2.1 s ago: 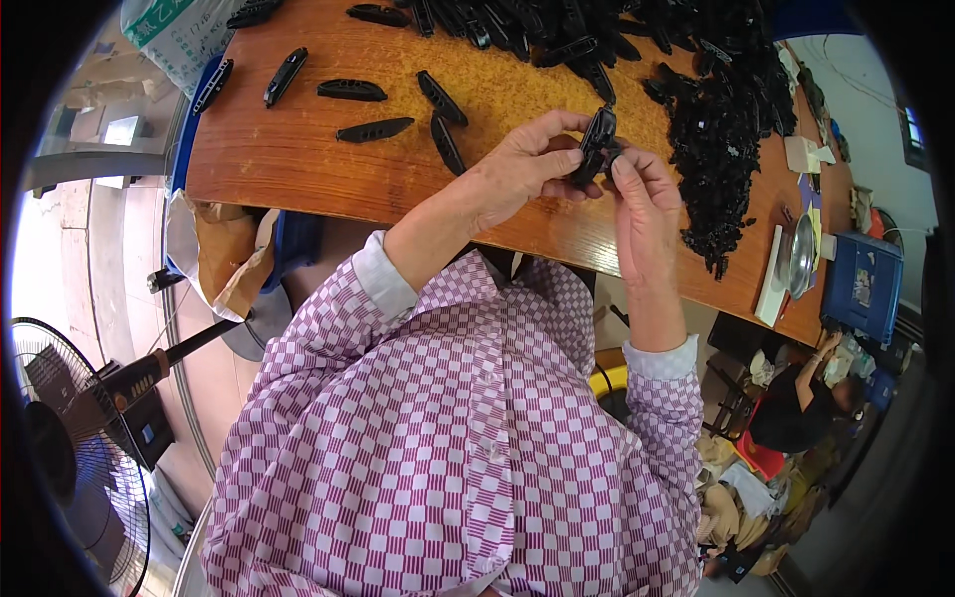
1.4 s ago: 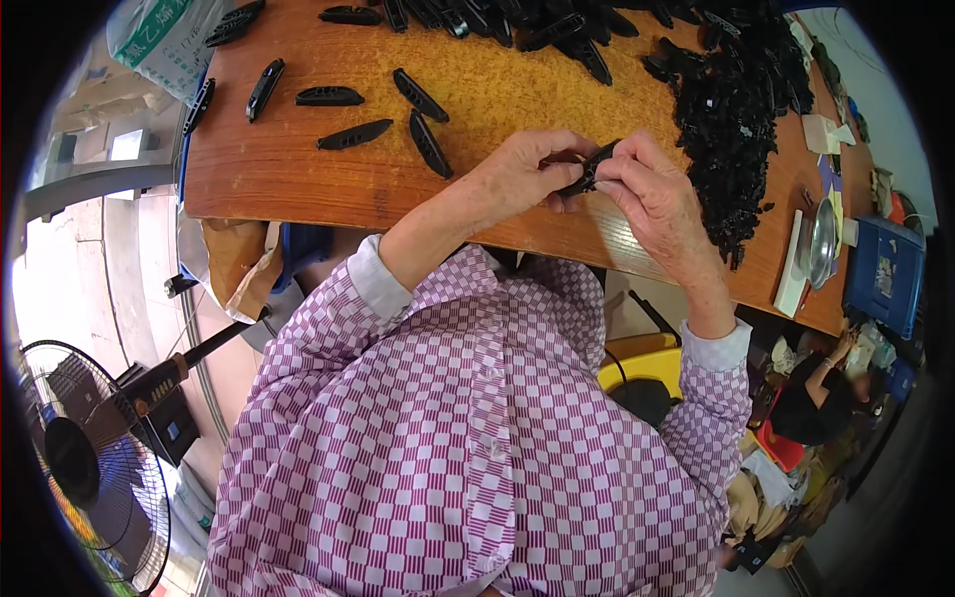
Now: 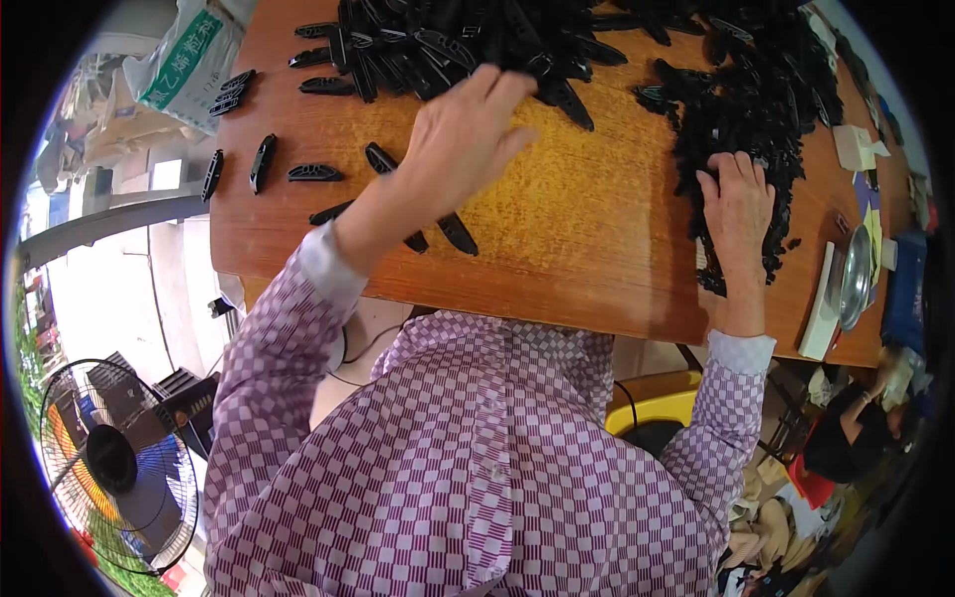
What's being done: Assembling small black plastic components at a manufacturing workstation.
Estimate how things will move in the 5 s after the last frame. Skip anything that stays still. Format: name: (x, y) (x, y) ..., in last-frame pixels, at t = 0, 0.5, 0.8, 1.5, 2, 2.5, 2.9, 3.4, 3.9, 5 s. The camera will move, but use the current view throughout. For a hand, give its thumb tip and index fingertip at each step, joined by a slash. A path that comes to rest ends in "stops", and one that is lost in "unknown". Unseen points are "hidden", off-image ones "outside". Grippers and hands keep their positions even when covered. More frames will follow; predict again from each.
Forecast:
black oval plastic shell: hidden (538, 147) (522, 203) (535, 214) (581, 218) (416, 228) stops
black oval plastic shell: hidden hidden hidden hidden hidden hidden hidden (560, 206) (532, 239) (579, 217)
small black plastic insert: hidden (661, 156) (580, 185) (572, 203) hidden hidden hidden hidden hidden hidden
small black plastic insert: hidden hidden hidden hidden hidden hidden (683, 166) (625, 213) (559, 234) hidden
left hand: (527, 136)/(523, 104) (544, 147)/(558, 121) (539, 191)/(566, 158) (549, 211)/(572, 177) (580, 246)/(593, 180) (526, 136)/(532, 120) (545, 66)/(553, 46) (549, 205)/(572, 180) (530, 230)/(560, 200) (571, 251)/(584, 181)
right hand: (709, 173)/(715, 169) (668, 163)/(667, 156) (588, 195)/(589, 190) (573, 210)/(575, 203) (582, 227)/(586, 201) (681, 181)/(695, 181) (687, 175)/(688, 170) (631, 225)/(637, 207) (564, 249)/(567, 249) (575, 234)/(582, 205)

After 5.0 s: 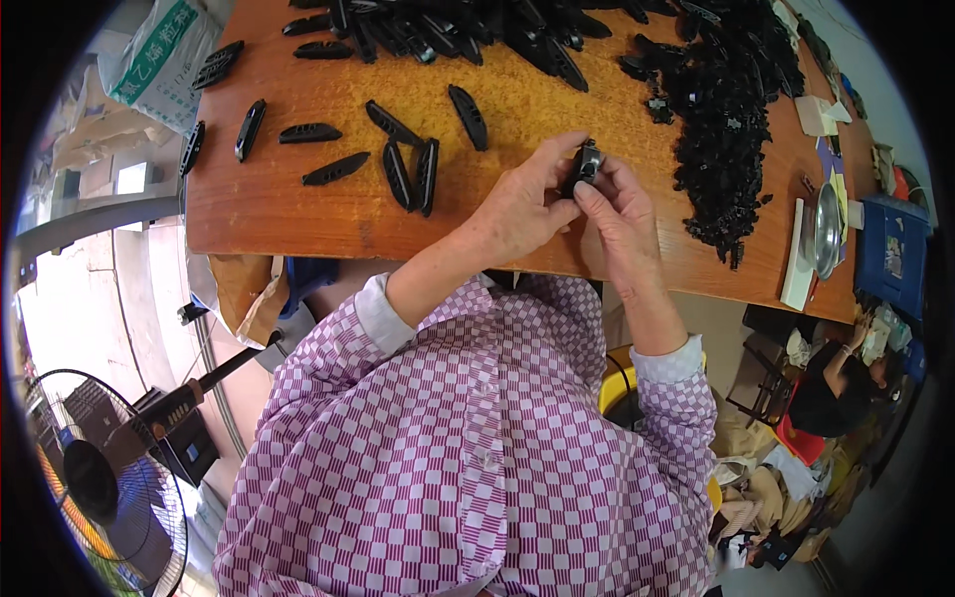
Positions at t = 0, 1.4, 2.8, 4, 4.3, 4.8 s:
black oval plastic shell: (582, 169) hidden (462, 82) stops
black oval plastic shell: hidden hidden (559, 275) (555, 133) stops
small black plastic insert: hidden (670, 174) (580, 252) hidden hidden hidden
left hand: (574, 203)/(584, 137) (520, 70)/(542, 54) (578, 220)/(597, 239) (567, 185)/(559, 113) stops
right hand: (580, 183)/(583, 159) (672, 171)/(681, 170) (596, 253)/(594, 242) (575, 171)/(578, 164) (588, 163)/(583, 160) (562, 161)/(565, 136)

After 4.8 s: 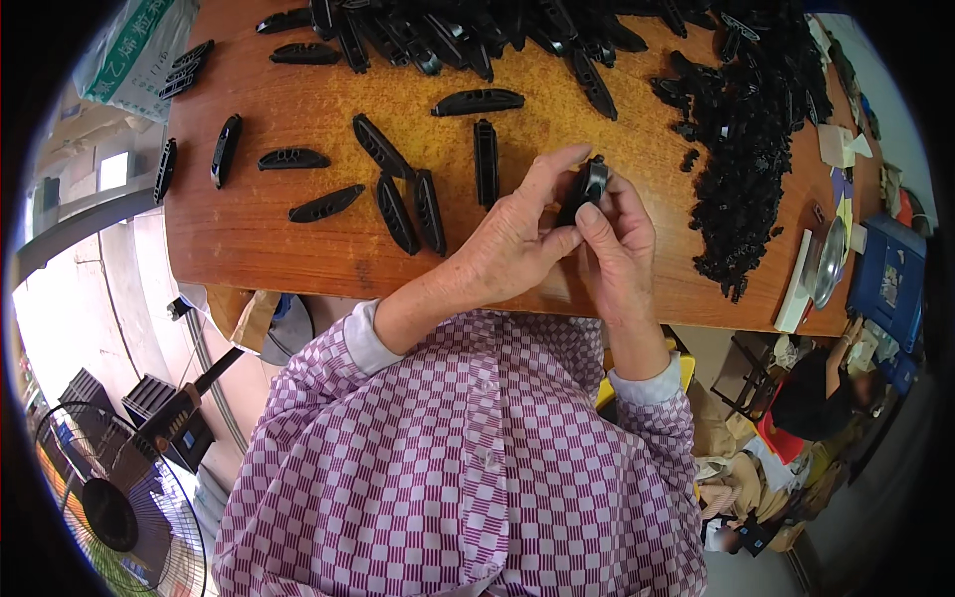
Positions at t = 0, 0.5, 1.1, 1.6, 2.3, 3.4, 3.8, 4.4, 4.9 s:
black oval plastic shell: (430, 210) (430, 210) (430, 210) (430, 210) (430, 210) (373, 206) (302, 210) (225, 220) (225, 220)
black oval plastic shell: (477, 101) (477, 101) (477, 101) (477, 101) (477, 101) (430, 101) (380, 100) (315, 102) (271, 108)
black oval plastic shell: (583, 191) (611, 224) (535, 190) (535, 190) (535, 190) hidden hidden hidden hidden
black oval plastic shell: (594, 85) (594, 85) (593, 114) (607, 186) (604, 253) hidden hidden hidden hidden
black oval plastic shell: hidden hidden hidden hidden hidden hidden hidden (340, 71) (521, 212)
black oval plastic shell: (327, 203) (327, 203) (327, 203) (327, 203) (327, 203) (327, 203) (201, 239) (208, 242) (208, 242)
black oval plastic shell: (382, 146) (382, 146) (382, 146) (382, 146) (382, 146) (364, 131) hidden hidden hidden
black oval plastic shell: (397, 213) (397, 213) (397, 213) (397, 213) (397, 213) (359, 219) (291, 223) (218, 231) (218, 231)
small black plastic insert: hidden hidden (699, 204) (669, 220) hidden hidden hidden hidden hidden
small black plastic insert: hidden hidden hidden hidden hidden hidden hidden (662, 147) (616, 213)
left hand: (582, 231)/(590, 149) (580, 227)/(603, 211) (555, 102)/(586, 95) (612, 152)/(608, 152) (620, 231)/(626, 218) (481, 154)/(502, 137) (296, 114)/(287, 112) (334, 64)/(327, 51) (518, 188)/(535, 178)
right hand: (583, 206)/(587, 171) (684, 176)/(698, 169) (710, 216)/(711, 196) (670, 233)/(670, 222) (631, 262)/(634, 252) (686, 138)/(686, 120) (681, 128)/(687, 119) (653, 151)/(664, 152) (621, 219)/(620, 209)

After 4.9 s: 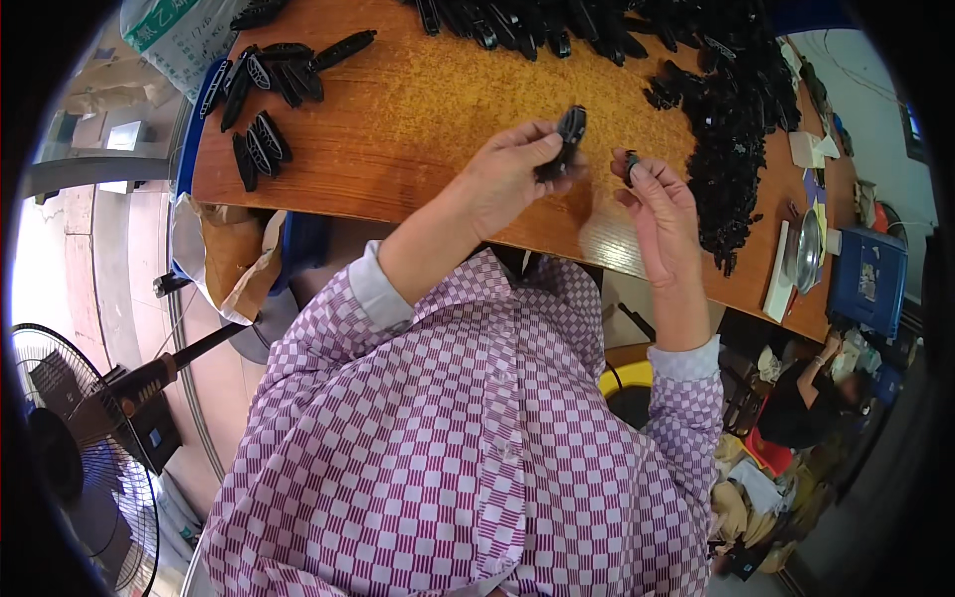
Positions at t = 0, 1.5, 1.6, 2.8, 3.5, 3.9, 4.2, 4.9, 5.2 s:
black oval plastic shell: (563, 145) (610, 180) (600, 177) (555, 203) stops
black oval plastic shell: hidden hidden hidden (539, 144) (564, 211) (574, 188) (586, 166) (605, 161) (602, 160)
left hand: (555, 136)/(567, 133) (596, 166)/(613, 127) (588, 163)/(605, 126) (556, 148)/(552, 139) (565, 242)/(574, 176) (573, 222)/(570, 169) (579, 205)/(572, 140) (601, 202)/(591, 135) (602, 202)/(589, 131)
right hand: (635, 170)/(633, 164) (614, 156)/(616, 135) (615, 154)/(617, 132) (659, 124)/(661, 120) (588, 227)/(591, 216) (586, 209)/(586, 178) (590, 184)/(598, 171) (609, 177)/(609, 177) (603, 178)/(604, 178)

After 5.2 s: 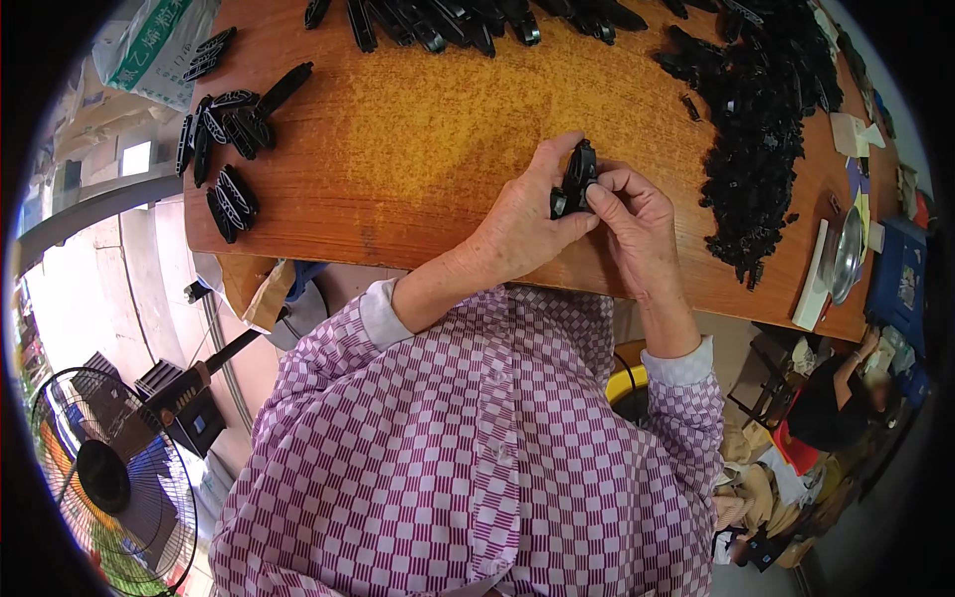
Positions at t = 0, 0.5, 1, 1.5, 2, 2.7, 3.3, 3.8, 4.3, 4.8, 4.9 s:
black oval plastic shell: (579, 178) (584, 168) (554, 168) hidden hidden (274, 136) stops
black oval plastic shell: hidden hidden hidden hidden hidden (422, 54) (583, 174) (585, 176) (602, 178) (446, 174) (417, 169)
small black plastic insert: hidden hidden hidden hidden (651, 191) (647, 221) (608, 177) hidden hidden hidden hidden
left hand: (591, 218)/(574, 131) (582, 205)/(582, 126) (557, 188)/(569, 144) (355, 66)/(339, 55) (395, 17)/(362, 16) (427, 75)/(430, 31) (584, 205)/(591, 126) (583, 203)/(585, 123) (589, 213)/(606, 139) (447, 196)/(459, 152) (405, 194)/(410, 164)
right hand: (591, 191)/(592, 190) (592, 178)/(595, 154) (613, 178)/(605, 148) (692, 102)/(698, 95) (671, 206)/(673, 205) (653, 238)/(660, 245) (605, 195)/(619, 202) (599, 186)/(616, 187) (594, 198)/(597, 161) (686, 86)/(689, 68) (691, 80)/(698, 61)

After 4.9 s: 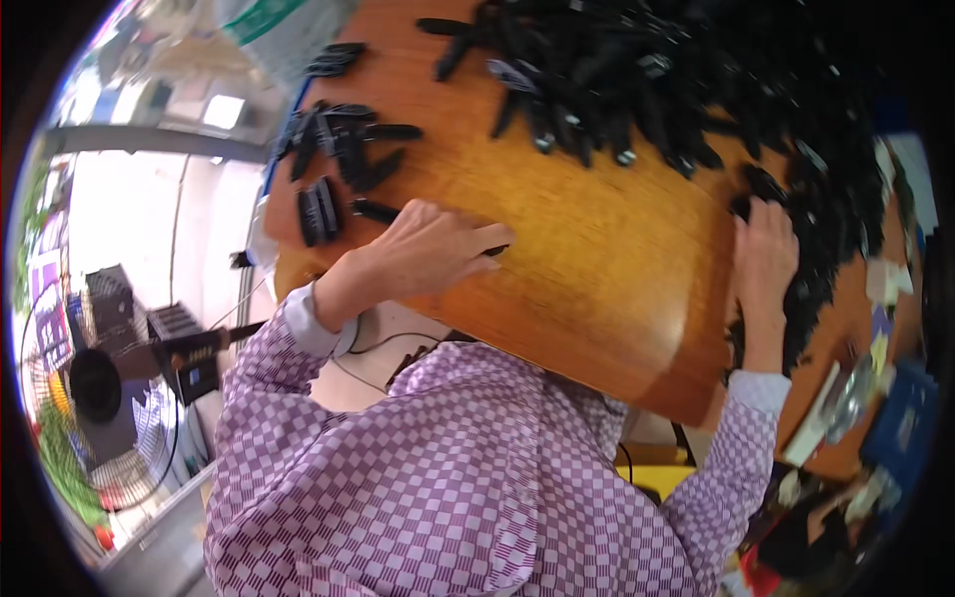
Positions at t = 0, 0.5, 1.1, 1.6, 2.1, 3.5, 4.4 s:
black oval plastic shell: (492, 248) (433, 203) stops
black oval plastic shell: hidden hidden (555, 234) (634, 319) (631, 326) (641, 304) (467, 200)
small black plastic insert: hidden (695, 248) (699, 288) (662, 324) hidden hidden hidden
left hand: (476, 266)/(487, 239) (462, 62)/(454, 45) (546, 241)/(561, 221) (630, 317)/(642, 298) (624, 327)/(640, 312) (632, 339)/(645, 279) (503, 83)/(510, 59)
right hand: (745, 219)/(755, 202) (708, 270)/(709, 256) (697, 306)/(705, 277) (666, 344)/(676, 319) (652, 334)/(655, 331) (634, 318)/(649, 285) (700, 254)/(712, 241)

